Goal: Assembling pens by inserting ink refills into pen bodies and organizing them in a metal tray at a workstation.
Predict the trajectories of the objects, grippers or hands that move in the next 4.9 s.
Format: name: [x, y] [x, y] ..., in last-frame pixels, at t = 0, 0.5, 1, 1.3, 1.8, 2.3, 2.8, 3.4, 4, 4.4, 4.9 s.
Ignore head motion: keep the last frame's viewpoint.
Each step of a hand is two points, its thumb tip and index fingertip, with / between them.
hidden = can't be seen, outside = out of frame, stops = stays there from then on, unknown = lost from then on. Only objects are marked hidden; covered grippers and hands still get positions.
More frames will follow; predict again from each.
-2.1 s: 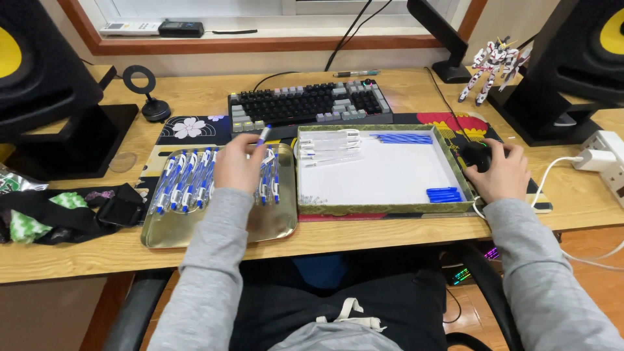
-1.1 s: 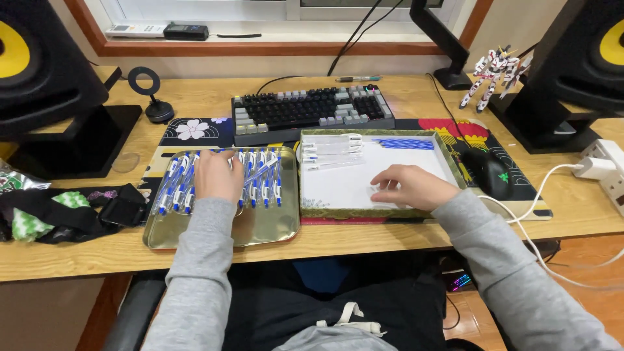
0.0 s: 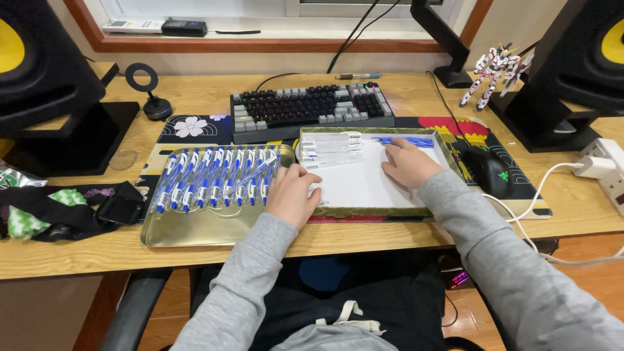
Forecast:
clear pen barrel with white clip: [332, 163] [332, 163] [332, 163] [328, 165] [327, 144] [318, 143] [323, 152] [319, 165] [328, 176] [327, 170] [326, 171]
left hand: [317, 191]/[319, 185] [315, 191]/[316, 184] [316, 192]/[316, 184] [316, 190]/[316, 184] [330, 173]/[324, 170] [320, 159]/[322, 155] [327, 168]/[326, 165] [321, 170]/[323, 157] [333, 182]/[339, 170] [330, 173]/[336, 163] [330, 175]/[334, 165]
right hand: [383, 165]/[388, 148] [348, 166]/[350, 142] [349, 162]/[350, 156] [348, 166]/[351, 164] [342, 177]/[340, 173] [328, 206]/[325, 200] [326, 203]/[327, 200] [335, 183]/[339, 178] [347, 166]/[340, 162] stops

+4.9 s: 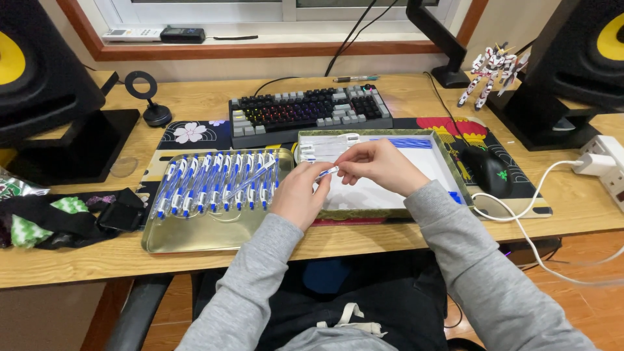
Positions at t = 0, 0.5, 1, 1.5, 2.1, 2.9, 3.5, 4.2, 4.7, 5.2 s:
thin blue ink refill: hidden hidden hidden hidden hidden [380, 146] [358, 164] [359, 179] stops
left hand: [329, 177]/[333, 168] [323, 171]/[322, 166] [325, 173]/[322, 169] [327, 179]/[324, 174] [327, 180]/[325, 174] [327, 180]/[325, 175] [323, 174]/[328, 167] [328, 180]/[327, 174] [328, 182]/[327, 182] [330, 181]/[329, 184]
right hand: [340, 168]/[336, 166] [342, 184]/[343, 191] [350, 211]/[352, 208] [386, 165]/[386, 155] [382, 164]/[389, 158] [385, 171]/[383, 166] [360, 169]/[353, 167] [346, 180]/[343, 187] [350, 180]/[350, 184] [347, 177]/[353, 186]

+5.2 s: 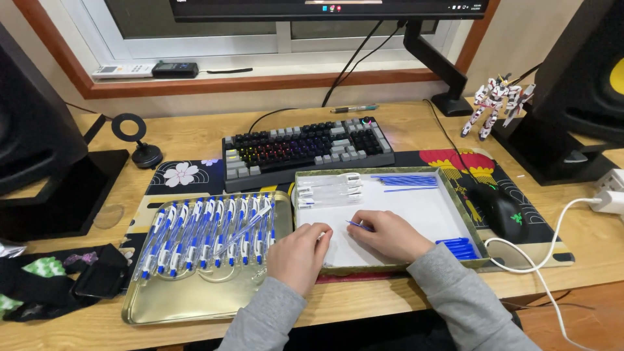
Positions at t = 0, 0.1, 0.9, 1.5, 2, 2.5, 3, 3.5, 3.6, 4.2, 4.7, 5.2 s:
clear pen barrel with white clip: [320, 237] [320, 236] [318, 235] [307, 233] [317, 246] [316, 251] [319, 255] [328, 256] [331, 256] [327, 255] [329, 254] [329, 248]
thin blue ink refill: [361, 225] [360, 226] [359, 229] [359, 217] [366, 214] [335, 235] hidden hidden hidden hidden hidden hidden
blue pen plunger: hidden hidden hidden hidden hidden hidden hidden [440, 231] [436, 223] [355, 234] stops
left hand: [330, 233]/[328, 235] [329, 234]/[329, 236] [334, 233]/[336, 229] [321, 227]/[320, 225] [334, 236]/[331, 236] [336, 241]/[333, 238] [337, 246]/[335, 244] [346, 247]/[343, 245] [349, 247]/[346, 245] [344, 238]/[348, 228] [345, 238]/[347, 229] [342, 234]/[343, 232]
right hand: [348, 228]/[355, 236] [348, 228]/[355, 236] [348, 235]/[340, 233] [375, 218]/[368, 212] [384, 199]/[370, 204] [363, 239]/[361, 224] [429, 248]/[430, 244] [440, 238]/[437, 233] [437, 229]/[432, 219] [367, 216]/[367, 208] [360, 220]/[361, 215] [353, 230]/[341, 241]

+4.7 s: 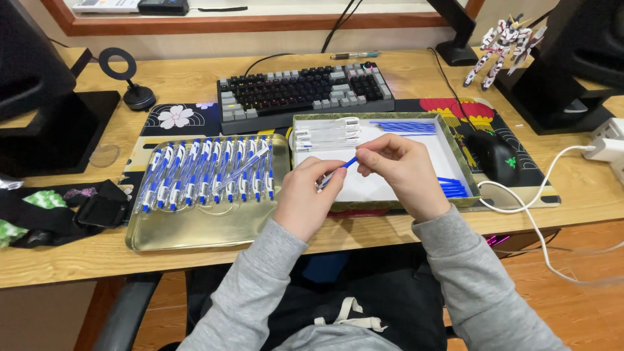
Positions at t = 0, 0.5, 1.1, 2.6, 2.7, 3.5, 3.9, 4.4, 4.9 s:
clear pen barrel with white clip: [326, 179] [325, 173] [330, 176] [316, 170] [309, 163] [172, 155] [154, 155] [148, 176] [148, 176]
blue pen plunger: [351, 162] [350, 164] [348, 167] [333, 156] [324, 149] [170, 143] [154, 147] stops
left hand: [341, 171]/[344, 164] [339, 167]/[340, 167] [349, 170]/[348, 168] [330, 169]/[329, 160] [316, 165]/[317, 153] [183, 167]/[183, 153] [163, 167]/[161, 157] [227, 176]/[219, 162] [245, 179]/[237, 167]
right hand: [358, 153]/[358, 149] [350, 160]/[338, 173] [364, 147]/[345, 145] [356, 156]/[340, 161] [356, 156]/[340, 161] [353, 159]/[340, 165] [350, 157]/[335, 165] [344, 166]/[334, 175] [344, 166]/[335, 176]

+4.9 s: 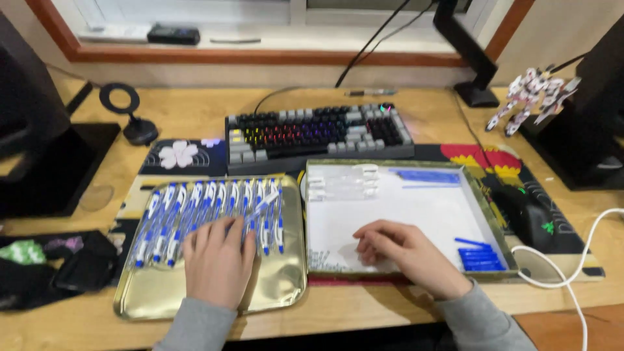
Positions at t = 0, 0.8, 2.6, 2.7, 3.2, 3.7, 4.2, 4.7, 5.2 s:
assembled blue and clear pen: [261, 208] [212, 200] hidden hidden hidden hidden hidden hidden hidden
blue pen plunger: [472, 242] [472, 242] [472, 242] [472, 242] [466, 237] [460, 233] [450, 224] [448, 204] [471, 254]
left hand: [252, 236]/[243, 221] [215, 217]/[208, 214] unknown
right hand: [367, 234]/[355, 242] [365, 237]/[351, 238] [416, 197]/[424, 175] [415, 197]/[422, 173] [439, 234]/[444, 220] [465, 233]/[458, 232] [456, 222]/[445, 218] [443, 204]/[440, 199] [449, 237]/[451, 239]

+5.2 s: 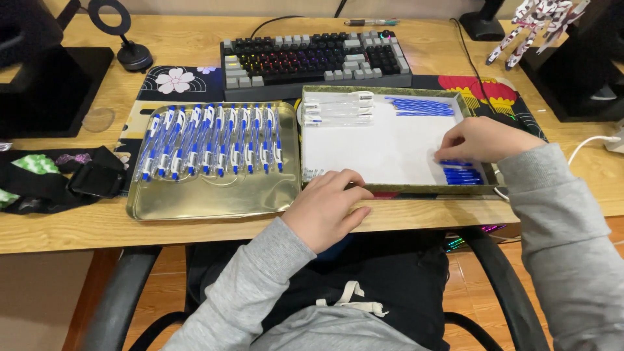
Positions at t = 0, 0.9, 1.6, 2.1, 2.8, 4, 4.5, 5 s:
clear pen barrel with white clip: [338, 123] [338, 123] [280, 118] [302, 133] [319, 144] [327, 157] [324, 156] [318, 159]
left hand: [367, 211]/[368, 201] [346, 184]/[349, 177] [292, 116]/[313, 125] [316, 140]/[326, 148] [325, 148]/[328, 138] [336, 159]/[338, 147] [336, 157]/[338, 148] [332, 156]/[332, 148]
right hand: [437, 157]/[440, 160] [365, 128]/[366, 124] [331, 170]/[328, 156] [316, 180]/[317, 173] [332, 170]/[334, 167] [346, 149]/[339, 146] [386, 126]/[395, 113] [384, 132]/[402, 118]

